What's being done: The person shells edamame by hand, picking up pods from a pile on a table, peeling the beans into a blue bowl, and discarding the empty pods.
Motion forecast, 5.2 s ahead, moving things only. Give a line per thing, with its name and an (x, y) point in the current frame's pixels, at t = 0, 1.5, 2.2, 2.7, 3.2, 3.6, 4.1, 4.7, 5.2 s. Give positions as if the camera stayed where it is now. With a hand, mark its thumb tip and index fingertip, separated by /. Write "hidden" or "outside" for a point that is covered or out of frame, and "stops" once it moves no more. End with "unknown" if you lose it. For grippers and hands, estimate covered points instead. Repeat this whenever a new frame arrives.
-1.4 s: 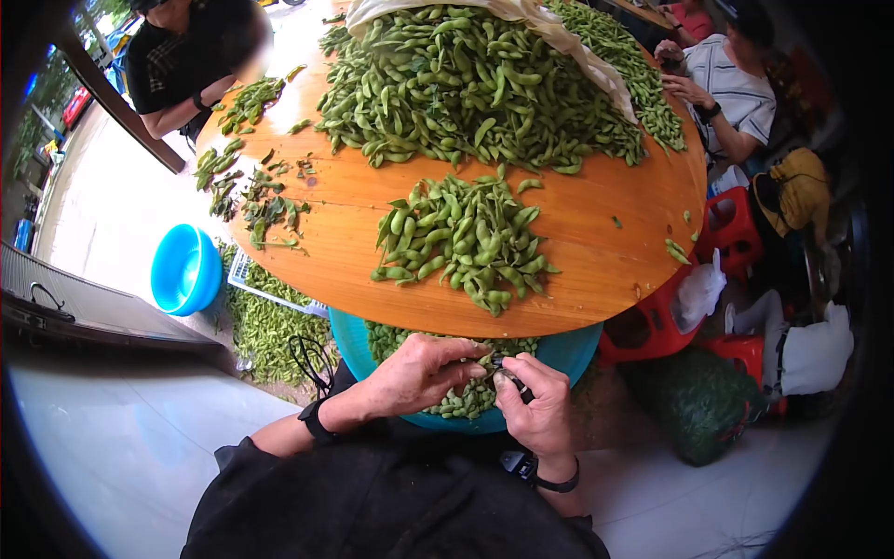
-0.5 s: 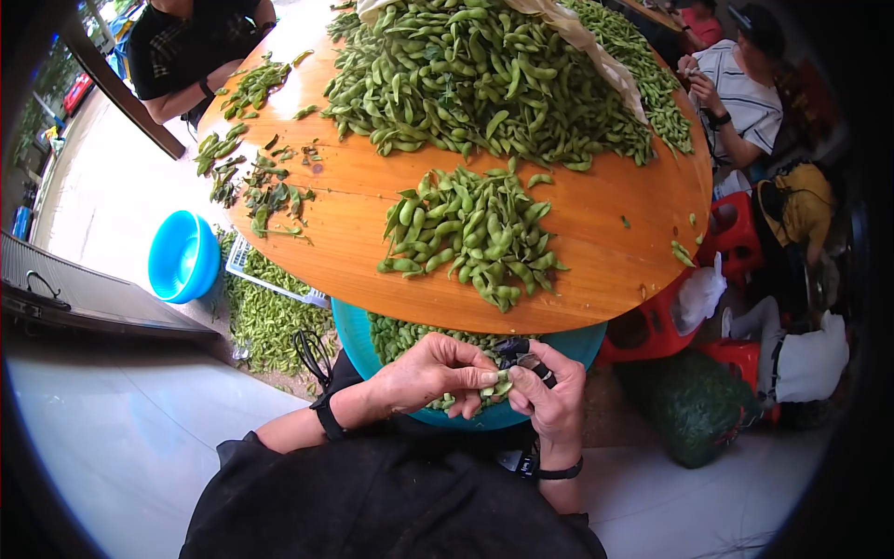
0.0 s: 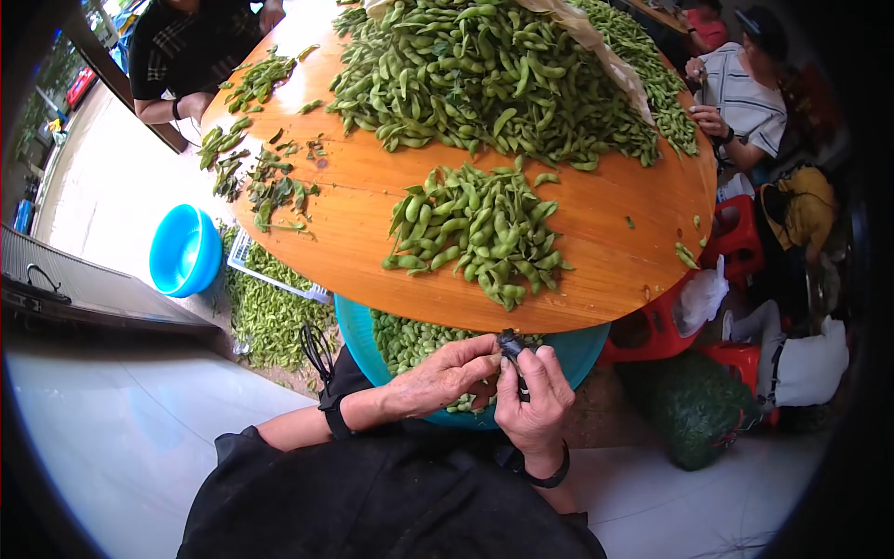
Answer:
small black pod cutter: (511, 345) (545, 357) (570, 335) (515, 332) (510, 359) (516, 371) (504, 375) (499, 350) (619, 367)
green edamame pod: (497, 362) (523, 376) hidden hidden hidden hidden hidden hidden hidden
green edamame pod: hidden hidden (538, 320) (518, 338) (514, 370) (503, 366) (494, 376) (490, 356) (609, 361)
left hand: (499, 364)/(508, 373) (493, 369)/(507, 372) (514, 331)/(523, 312) (500, 347)/(497, 347) (504, 375)/(507, 352) (512, 378)/(507, 356) (489, 390)/(496, 367) (483, 363)/(513, 345) (505, 371)/(523, 355)
right hand: (511, 361)/(515, 348) (539, 375)/(548, 362) (566, 354)/(562, 336) (522, 354)/(508, 334) (527, 379)/(516, 363) (511, 381)/(510, 363) (506, 388)/(502, 374) (500, 366)/(502, 350) (614, 375)/(621, 360)

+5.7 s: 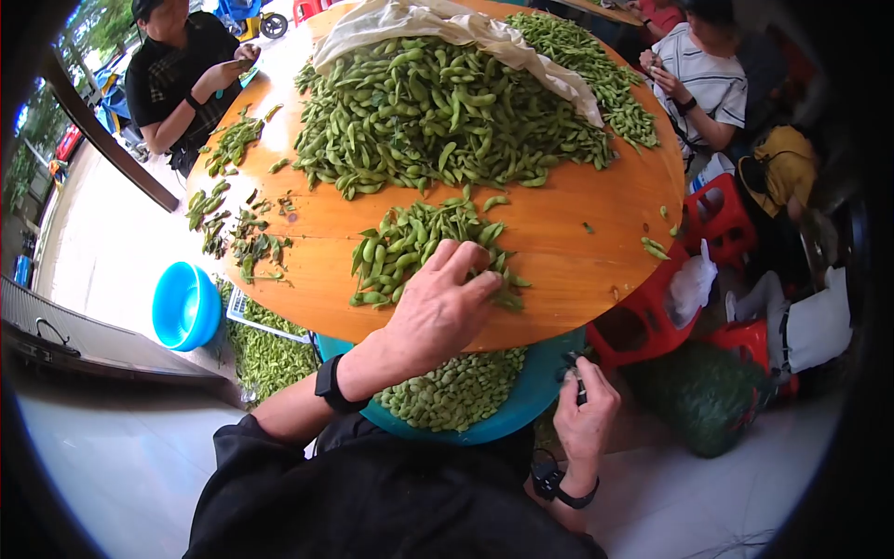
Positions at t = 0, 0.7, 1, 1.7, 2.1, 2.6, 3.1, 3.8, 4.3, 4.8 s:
small black pod cutter: (571, 362) (481, 354) (482, 360) (482, 375) (474, 387) (480, 404) (474, 382) (477, 366) stops
green edamame pod: hidden (482, 362) (482, 370) (474, 380) (466, 388) (461, 399) (464, 386) (466, 376) stops
left hand: (483, 308)/(496, 281) (468, 379)/(459, 372) (466, 383)/(461, 381) (466, 393)/(460, 382) (459, 383)/(460, 375) (456, 388)/(457, 393) (467, 399)/(453, 386) (449, 385)/(467, 364) (450, 366)/(472, 373) (452, 368)/(465, 386)
right hand: (572, 377)/(574, 358) (493, 368)/(482, 358) (493, 379)/(483, 366) (488, 388)/(484, 373) (481, 399)/(477, 383) (474, 410)/(467, 393) (480, 396)/(476, 381) (480, 386)/(477, 366) (477, 386)/(475, 368) (476, 385)/(474, 378)

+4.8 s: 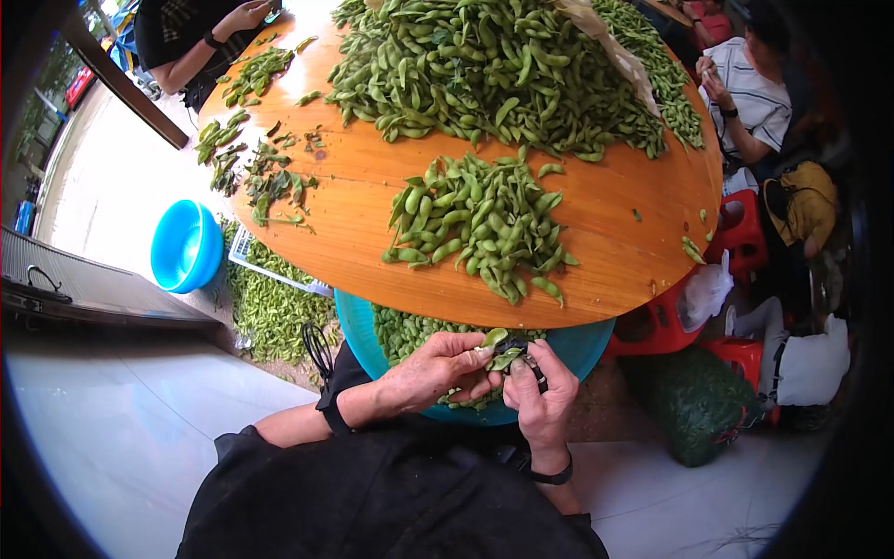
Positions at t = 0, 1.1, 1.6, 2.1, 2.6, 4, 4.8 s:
small black pod cutter: (515, 347) (608, 345) (531, 341) (527, 348) (515, 351) (626, 367) (530, 328)
green edamame pod: (548, 288) hidden (527, 350) (521, 360) (504, 356) (610, 363) hidden
left hand: (492, 345)/(503, 367) (543, 305)/(575, 287) (506, 356)/(505, 350) (513, 375)/(507, 370) (504, 353)/(490, 373) (486, 352)/(510, 329) (504, 336)/(512, 318)
right hand: (512, 366)/(510, 358) (599, 363)/(601, 347) (539, 368)/(526, 347) (538, 369)/(530, 356) (517, 371)/(519, 355) (620, 378)/(623, 363) (529, 353)/(525, 332)

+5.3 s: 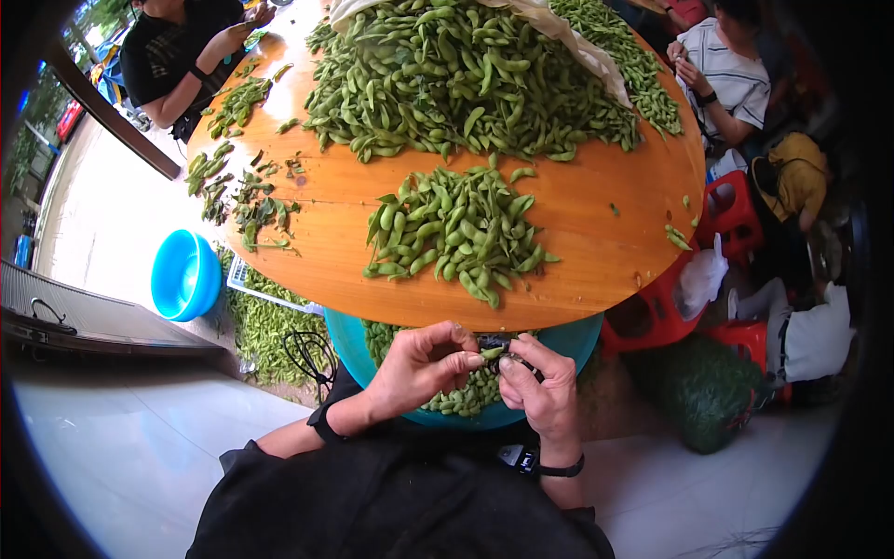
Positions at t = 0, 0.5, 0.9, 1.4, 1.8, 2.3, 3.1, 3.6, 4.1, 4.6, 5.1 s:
small black pod cutter: (493, 342) (490, 351) (488, 347) (482, 347) (602, 356) (624, 371) (650, 358) (482, 324) (488, 318) (484, 326) (489, 343)
green edamame pod: (492, 354) (483, 365) (480, 354) (481, 361) (586, 364) hidden hidden hidden hidden hidden hidden
green edamame pod: hidden hidden hidden hidden hidden hidden hidden (454, 289) (475, 311) (490, 331) (493, 352)
left hand: (479, 359)/(474, 353) (487, 379)/(474, 377) (481, 359)/(464, 374) (469, 364)/(489, 356) (466, 370)/(478, 353) (442, 299)/(463, 284) (482, 291)/(486, 267) (450, 300)/(442, 294) (453, 309)/(454, 310) (478, 349)/(468, 343) (486, 369)/(490, 337)
right hand: (504, 362)/(494, 346) (499, 364)/(489, 356) (493, 361)/(488, 354) (488, 364)/(489, 349) (601, 370)/(598, 360) (624, 375)/(628, 356) (640, 361)/(651, 354) (485, 346)/(477, 325) (493, 341)/(482, 315) (501, 348)/(484, 337) (502, 361)/(491, 354)

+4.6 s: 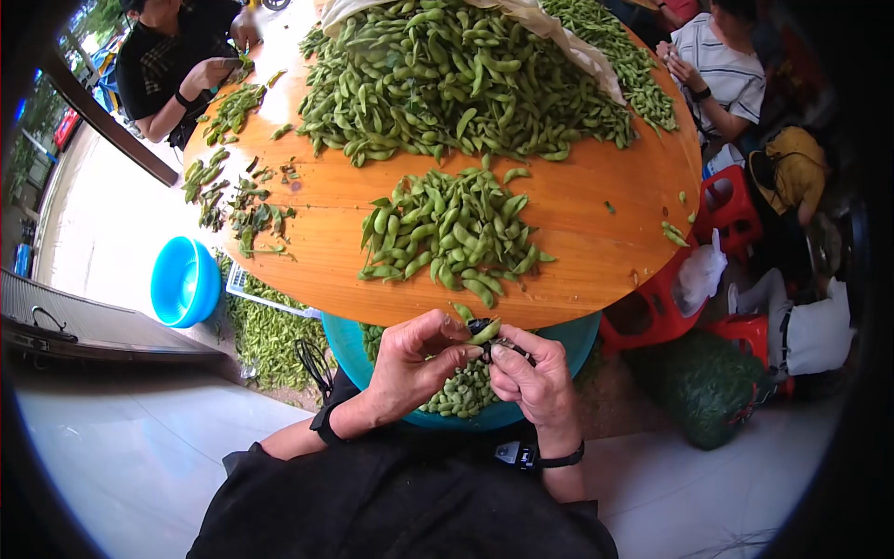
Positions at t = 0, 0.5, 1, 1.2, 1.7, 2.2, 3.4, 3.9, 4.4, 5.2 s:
small black pod cutter: (479, 327) (484, 344) (491, 367) (485, 353) (480, 344) (647, 375) (488, 343) (490, 349) (493, 349) (508, 336)
green edamame pod: (485, 333) (488, 353) (479, 362) (469, 358) (467, 347) (633, 354) hidden hidden hidden hidden
green edamame pod: (462, 312) (462, 312) (462, 312) (462, 312) (462, 312) (462, 312) (490, 356) (486, 359) (479, 355) hidden
left hand: (474, 350)/(463, 345) (481, 370)/(486, 338) (471, 375)/(480, 355) (465, 357)/(495, 342) (459, 351)/(483, 335) (475, 349)/(468, 331) (471, 351)/(461, 336) (473, 367)/(479, 335) (459, 366)/(482, 335) (470, 398)/(485, 335)
right hand: (496, 349)/(480, 338) (498, 362)/(486, 355) (488, 379)/(485, 363) (485, 370)/(483, 352) (484, 365)/(485, 347) (645, 375)/(655, 357) (498, 364)/(486, 348) (488, 368)/(485, 360) (492, 363)/(497, 348) (499, 360)/(510, 334)

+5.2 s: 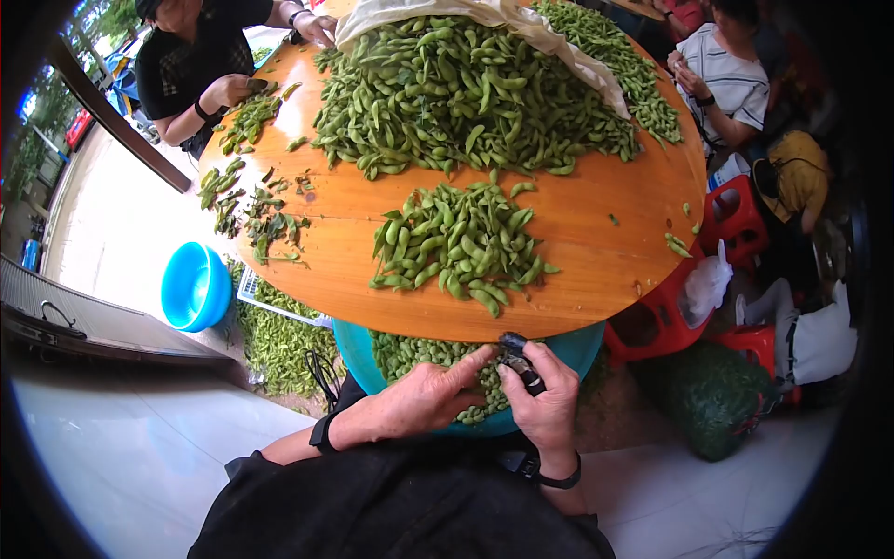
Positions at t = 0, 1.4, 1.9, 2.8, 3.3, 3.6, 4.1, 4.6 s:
small black pod cutter: (513, 344) (497, 348) (493, 365) (488, 359) (610, 362) (651, 381) (504, 343) (497, 358)
green edamame pod: hidden (490, 355) (489, 374) (485, 368) (601, 362) hidden hidden hidden
green edamame pod: hidden (486, 299) (486, 299) (486, 299) (486, 299) (494, 317) (508, 346) (497, 372)
left hand: (475, 403)/(490, 343) (482, 367)/(476, 360) (481, 381)/(484, 359) (474, 374)/(495, 349) (472, 376)/(492, 358) (464, 309)/(494, 287) (492, 356)/(490, 350) (481, 365)/(483, 353)
right hand: (503, 367)/(514, 342) (499, 370)/(489, 356) (503, 384)/(494, 374) (493, 377)/(491, 361) (607, 375)/(612, 361) (651, 383)/(659, 369) (512, 367)/(498, 353) (513, 376)/(503, 366)

